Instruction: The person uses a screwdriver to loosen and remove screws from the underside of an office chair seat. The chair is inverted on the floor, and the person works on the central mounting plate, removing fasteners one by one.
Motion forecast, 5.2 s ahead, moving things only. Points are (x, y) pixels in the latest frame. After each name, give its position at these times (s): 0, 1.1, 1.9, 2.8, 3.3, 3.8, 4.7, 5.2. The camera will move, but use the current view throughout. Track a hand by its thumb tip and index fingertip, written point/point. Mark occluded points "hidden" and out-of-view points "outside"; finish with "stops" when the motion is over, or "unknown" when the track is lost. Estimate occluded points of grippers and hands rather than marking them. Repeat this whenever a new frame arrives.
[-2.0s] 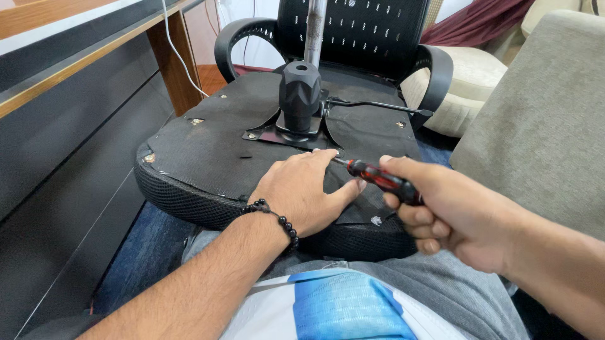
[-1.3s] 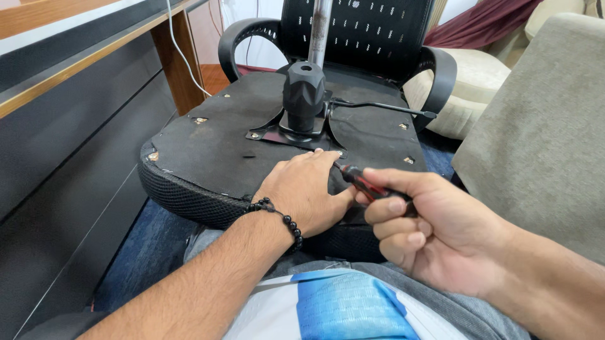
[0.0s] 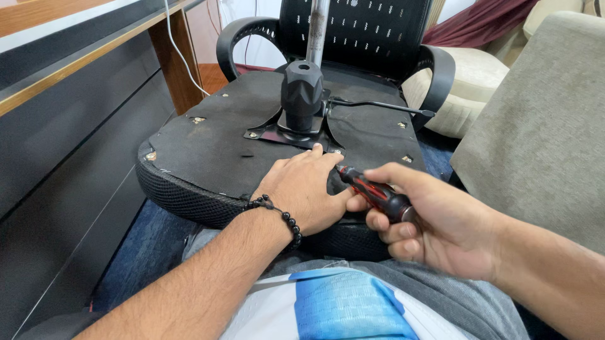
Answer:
red and black screwdriver: (367, 189) (353, 193) (357, 202) (350, 200) (349, 203) (351, 203) (345, 200) (346, 203)
left hand: (348, 186)/(338, 165) (352, 193)/(333, 161) (347, 199)/(336, 158) (343, 202)/(334, 166) (339, 204)/(334, 167) (335, 205)/(334, 167) (335, 197)/(332, 163) (333, 198)/(332, 160)
right hand: (370, 171)/(357, 206) (340, 220)/(376, 214) (343, 238)/(333, 190) (352, 229)/(328, 184) (339, 229)/(326, 195) (359, 225)/(326, 181) (347, 226)/(320, 182) (351, 226)/(324, 189)

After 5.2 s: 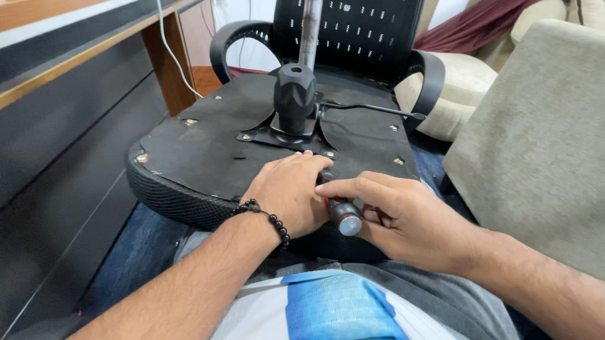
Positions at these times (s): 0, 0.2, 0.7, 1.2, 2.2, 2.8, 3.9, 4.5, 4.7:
red and black screwdriver: (338, 205) (336, 204) (338, 206) (339, 206) (336, 192) (338, 196) (351, 177) (348, 186) (351, 173)
left hand: (326, 200)/(326, 162) (327, 199)/(325, 163) (331, 204)/(325, 166) (327, 204)/(325, 168) (330, 195)/(325, 172) (329, 198)/(323, 170) (338, 192)/(334, 172) (324, 173)/(315, 168) (332, 177)/(325, 167)
right hand: (344, 228)/(316, 191) (345, 228)/(317, 191) (344, 228)/(313, 192) (342, 228)/(312, 191) (340, 215)/(328, 168) (345, 217)/(330, 177) (338, 198)/(361, 175) (349, 216)/(333, 172) (354, 191)/(372, 178)

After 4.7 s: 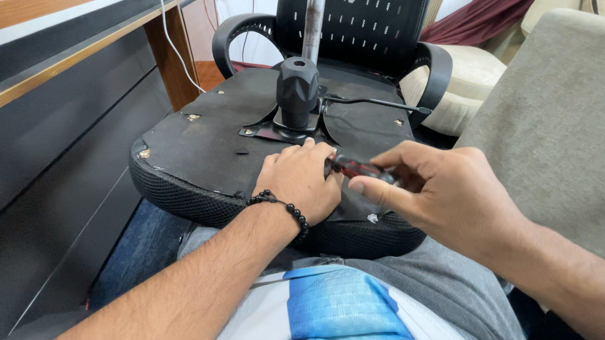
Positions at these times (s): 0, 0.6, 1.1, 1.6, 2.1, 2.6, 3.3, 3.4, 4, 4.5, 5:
red and black screwdriver: (356, 169) (356, 176) (354, 174) (360, 193) (357, 192) (358, 187) (354, 191) (359, 194) (364, 185) (356, 194) (369, 182)
left hand: (337, 172)/(330, 163) (344, 181)/(328, 158) (352, 188)/(328, 162) (360, 199)/(329, 150) (346, 196)/(327, 147) (349, 189)/(334, 144) (348, 191)/(330, 162) (349, 189)/(334, 157) (352, 187)/(329, 157) (350, 191)/(326, 152) (358, 184)/(328, 154)
right hand: (360, 187)/(378, 174) (375, 179)/(387, 192) (366, 172)/(387, 197) (361, 169)/(375, 225) (352, 180)/(361, 211) (364, 170)/(362, 192) (358, 187)/(371, 216) (366, 181)/(372, 214) (370, 167)/(358, 194) (367, 179)/(367, 211) (373, 167)/(371, 189)

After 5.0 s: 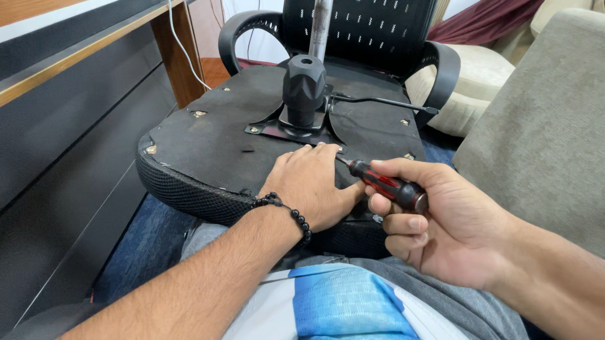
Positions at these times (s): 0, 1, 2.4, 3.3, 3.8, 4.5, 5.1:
red and black screwdriver: (376, 180) (349, 178) (349, 196) (355, 191) stops
left hand: (365, 183)/(335, 152) (341, 185)/(333, 169) (339, 200)/(338, 160) (343, 202)/(340, 160) (349, 192)/(339, 162) (348, 187)/(338, 170) (345, 195)/(339, 169)
right hand: (381, 166)/(378, 187) (351, 219)/(350, 167) (343, 219)/(336, 171) (336, 214)/(353, 173) (338, 224)/(356, 184) (354, 232)/(368, 194) (348, 235)/(349, 182)

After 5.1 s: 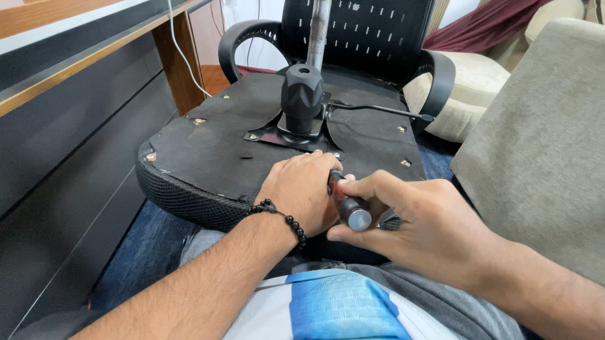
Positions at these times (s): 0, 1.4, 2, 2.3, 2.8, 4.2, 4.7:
left hand: (340, 201)/(333, 176) (344, 204)/(338, 168) (336, 213)/(330, 178) (342, 197)/(332, 176) (346, 195)/(335, 175) (340, 204)/(332, 167) (344, 201)/(330, 166)
right hand: (341, 240)/(342, 188) (357, 230)/(329, 184) (347, 249)/(321, 213) (346, 224)/(349, 177) (344, 233)/(336, 182) (356, 247)/(337, 197) (342, 237)/(339, 194)

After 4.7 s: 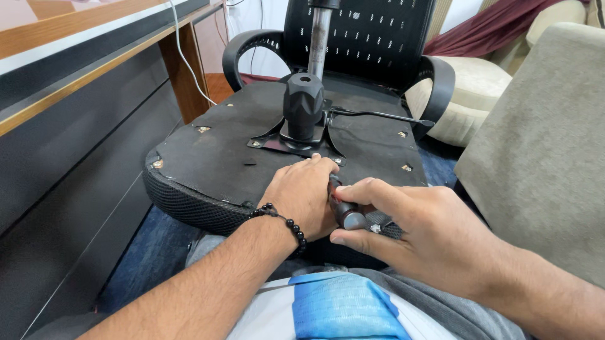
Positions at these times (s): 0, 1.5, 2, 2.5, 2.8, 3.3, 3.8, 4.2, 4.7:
red and black screwdriver: (342, 203) (357, 196) (348, 202) (347, 208) (340, 205) (345, 204) stops
left hand: (344, 206)/(330, 172) (358, 202)/(336, 189) (345, 213)/(334, 181) (343, 208)/(333, 173) (348, 211)/(332, 176) (345, 203)/(336, 176) (342, 211)/(336, 179) (343, 210)/(338, 182) (344, 207)/(336, 176)
right hand: (342, 242)/(339, 200) (357, 222)/(374, 191) (345, 244)/(351, 194) (351, 249)/(324, 204) (336, 242)/(325, 204) (346, 242)/(329, 197) (350, 248)/(326, 196) (354, 243)/(328, 192) (353, 239)/(325, 194)

